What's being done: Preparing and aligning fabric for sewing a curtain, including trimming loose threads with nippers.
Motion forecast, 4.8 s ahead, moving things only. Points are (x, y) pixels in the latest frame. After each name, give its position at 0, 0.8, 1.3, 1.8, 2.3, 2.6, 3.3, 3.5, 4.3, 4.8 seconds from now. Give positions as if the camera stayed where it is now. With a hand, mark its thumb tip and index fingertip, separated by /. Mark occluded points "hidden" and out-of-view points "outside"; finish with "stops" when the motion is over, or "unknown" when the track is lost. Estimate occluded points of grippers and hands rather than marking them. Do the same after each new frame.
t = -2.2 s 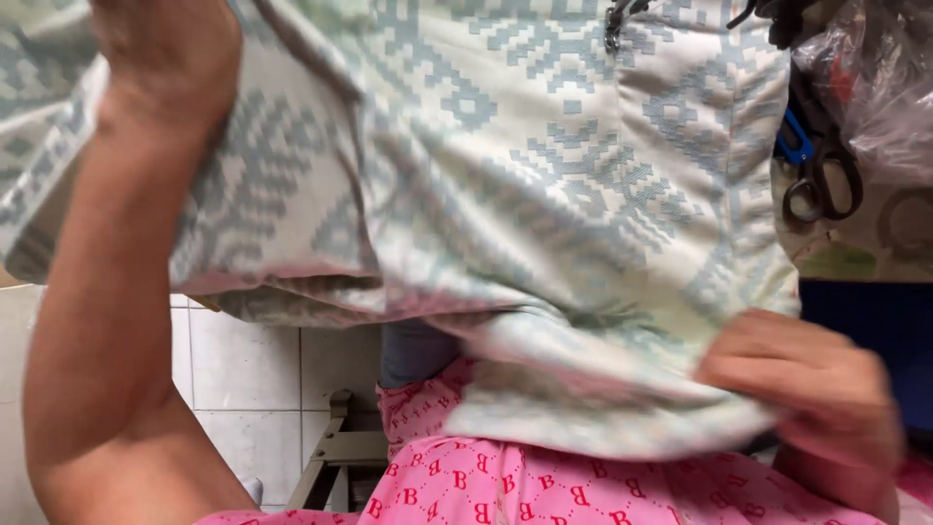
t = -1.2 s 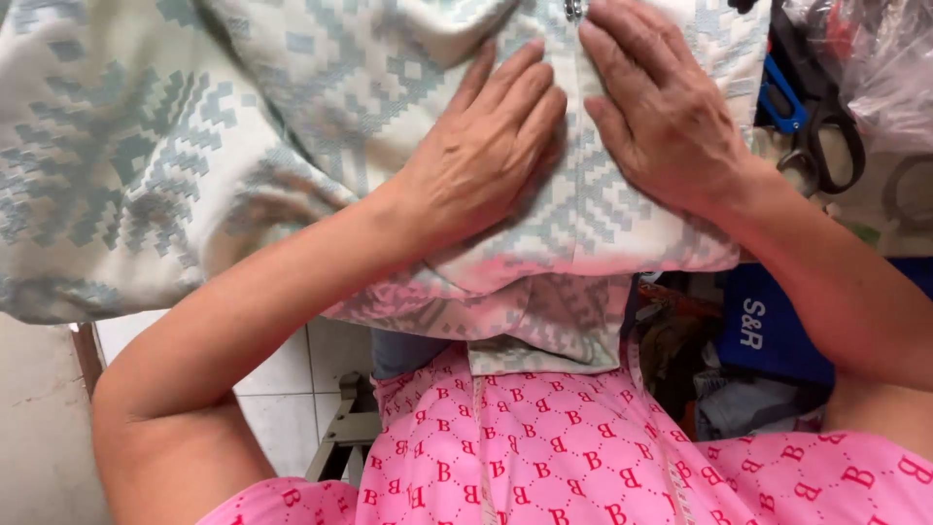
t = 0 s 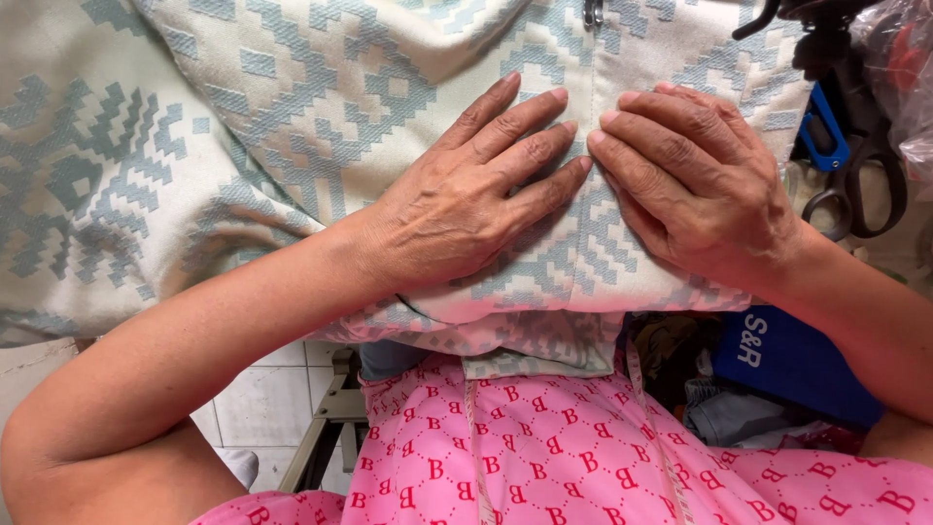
white and pale blue patterned curtain fabric: (357, 146) (347, 130) (334, 114) (358, 142) (355, 134) (345, 125) (325, 108) (333, 114) (347, 136) (336, 120)
left hand: (549, 186)/(583, 162) (558, 142)/(583, 112) (566, 111)/(589, 77) (559, 184)/(587, 133) (558, 173)/(578, 141) (566, 148)/(580, 117) (572, 103)/(586, 77) (576, 119)/(585, 104) (555, 162)/(579, 137) (560, 129)/(583, 103)
right hand: (603, 162)/(593, 136) (607, 115)/(593, 87) (614, 80)/(599, 52) (591, 138)/(589, 101) (601, 141)/(589, 119) (608, 116)/(592, 94) (624, 70)/(600, 52) (611, 88)/(597, 58) (604, 156)/(595, 135) (609, 119)/(597, 100)

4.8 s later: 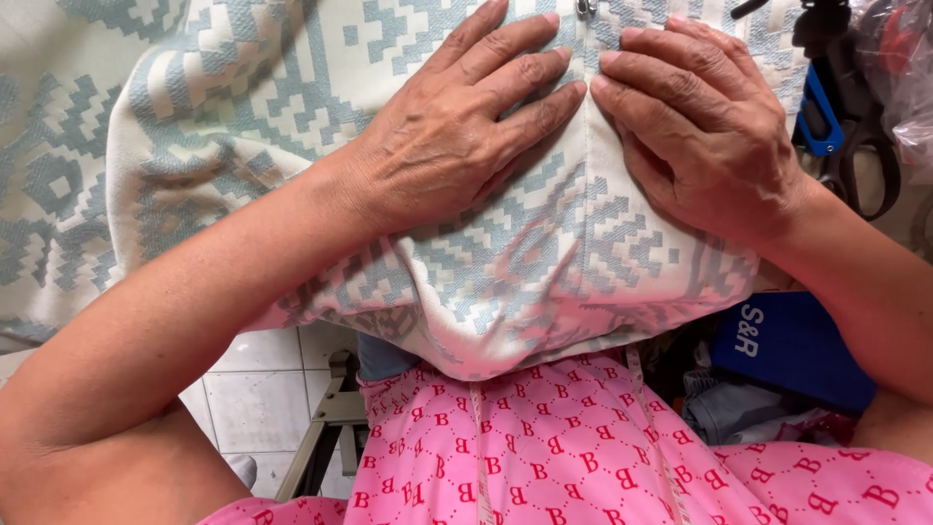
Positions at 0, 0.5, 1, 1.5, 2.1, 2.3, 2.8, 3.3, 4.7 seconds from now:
white and pale blue patterned curtain fabric: (328, 117) (307, 103) (344, 135) (338, 134) (320, 116) (312, 105) (312, 105) (331, 124) (312, 118)
left hand: (558, 122)/(580, 94) (567, 87)/(585, 54) (572, 170)/(585, 103) (564, 157)/(582, 119) (560, 117)/(582, 72) (563, 105)/(574, 63) (576, 91)/(583, 73) (560, 136)/(579, 115) (577, 106)/(578, 96)
right hand: (607, 110)/(593, 92) (618, 74)/(604, 59) (598, 130)/(590, 100) (600, 148)/(593, 126) (606, 103)/(593, 84) (605, 84)/(594, 65) (611, 73)/(595, 61) (602, 131)/(596, 112) (617, 87)/(601, 65)

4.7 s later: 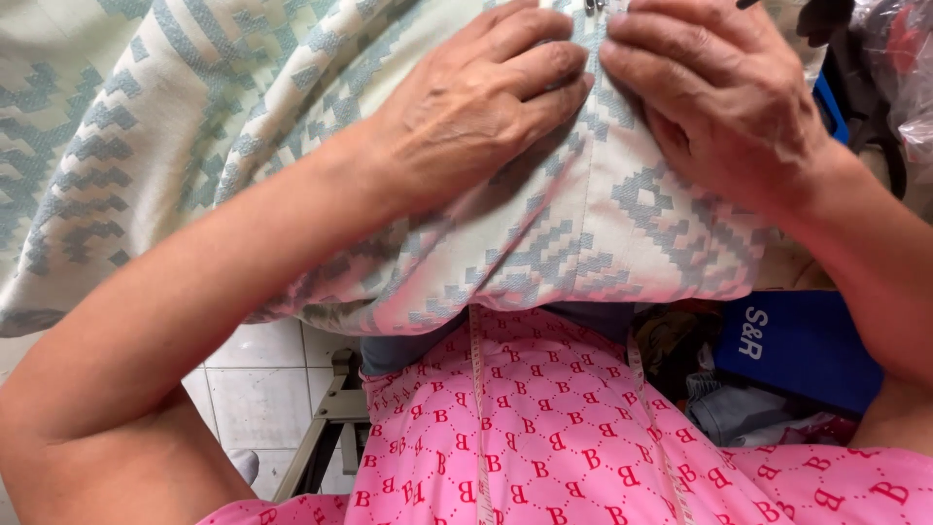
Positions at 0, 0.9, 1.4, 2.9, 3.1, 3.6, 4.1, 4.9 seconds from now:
white and pale blue patterned curtain fabric: (321, 105) (341, 111) (328, 96) (336, 116) (336, 111) (316, 101) (314, 94) (325, 140)
left hand: (582, 95)/(583, 85) (569, 128)/(590, 90) (573, 82)/(591, 51) (565, 118)/(584, 91) (566, 108)/(585, 83) (577, 64)/(574, 48) (575, 56)/(592, 18) outside
right hand: (622, 77)/(606, 55) (609, 123)/(600, 108) (617, 87)/(606, 75) (598, 121)/(595, 111) (600, 115)/(593, 102) (607, 73)/(595, 61) (626, 50)/(609, 35) outside

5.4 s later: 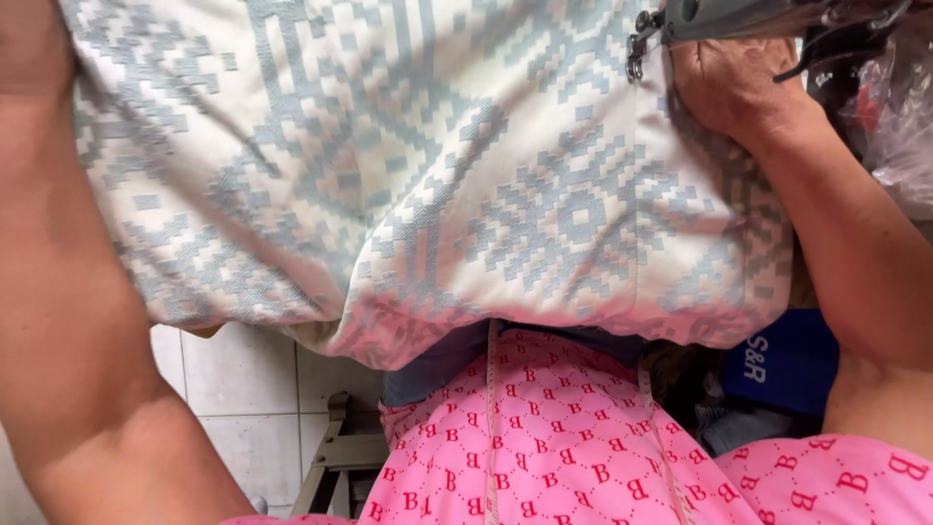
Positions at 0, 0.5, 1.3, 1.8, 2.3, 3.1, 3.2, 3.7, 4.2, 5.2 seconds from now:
white and pale blue patterned curtain fabric: (415, 168) (435, 193) (454, 176) (461, 152) (458, 146) (423, 129) (417, 128) (447, 159) (450, 155) (432, 129)
right hand: (685, 20)/(686, 17) (639, 208)/(642, 126) (671, 185)/(673, 180) (650, 158)/(649, 134) (654, 141)/(645, 116) (658, 95)/(649, 72) (657, 94)/(650, 67) (641, 153)/(636, 127) (647, 149)/(640, 131) (658, 96)/(647, 78)

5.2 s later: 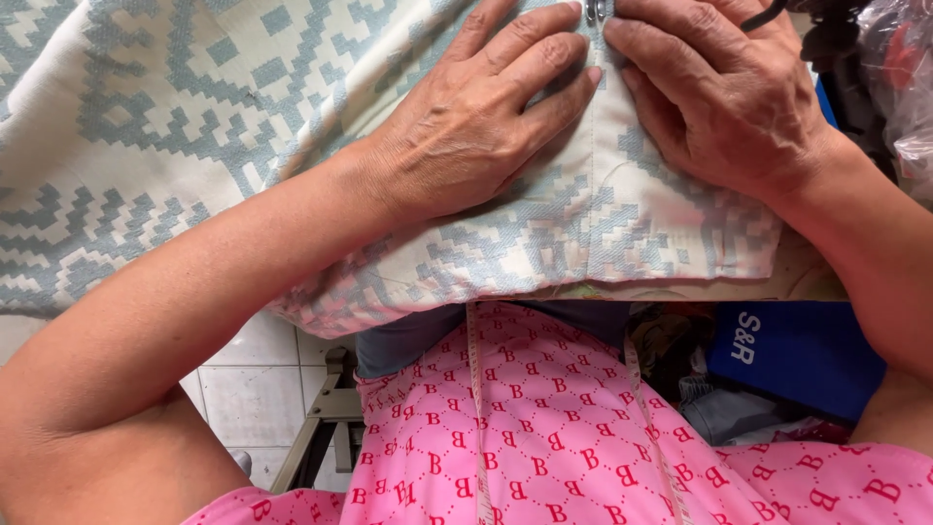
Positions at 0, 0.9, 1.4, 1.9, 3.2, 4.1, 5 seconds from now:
white and pale blue patterned curtain fabric: (328, 114) (338, 132) (320, 112) (309, 99) (342, 174) (333, 160) (332, 110)
left hand: (581, 98)/(595, 74) (568, 159)/(590, 140) (580, 123)/(597, 98) (597, 97)/(611, 68) (587, 167)/(580, 174) (594, 189)/(608, 157) (586, 159)/(605, 137)
right hand: (626, 59)/(612, 33) (609, 147)/(603, 125) (619, 103)/(609, 85) (630, 69)/(618, 53) (687, 220)/(666, 226) (627, 168)/(626, 159) (624, 120)/(618, 81)

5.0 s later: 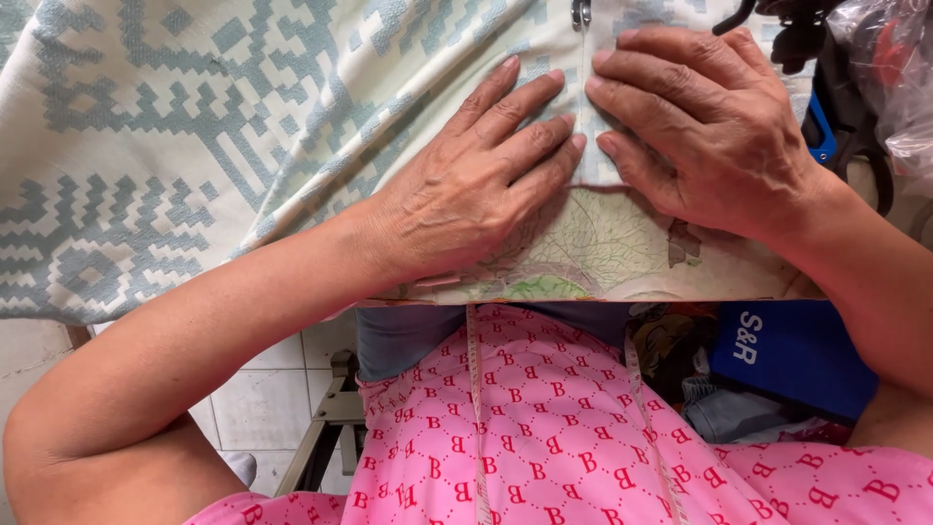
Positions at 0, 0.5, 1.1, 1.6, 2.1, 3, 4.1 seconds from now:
white and pale blue patterned curtain fabric: (306, 124) (279, 117) (260, 100) (257, 92) (252, 79) (238, 79) (206, 77)
left hand: (559, 167)/(578, 145) (557, 137)/(580, 112) (564, 101)/(577, 75) (567, 98)/(576, 74) (569, 79)/(575, 58) (575, 65)/(573, 52) (563, 50)/(558, 39)
right hand: (599, 127)/(591, 89) (609, 95)/(594, 52) (604, 58)/(605, 16) (599, 98)/(598, 73) (609, 85)/(600, 55) (628, 66)/(604, 50) (626, 35)/(606, 20)

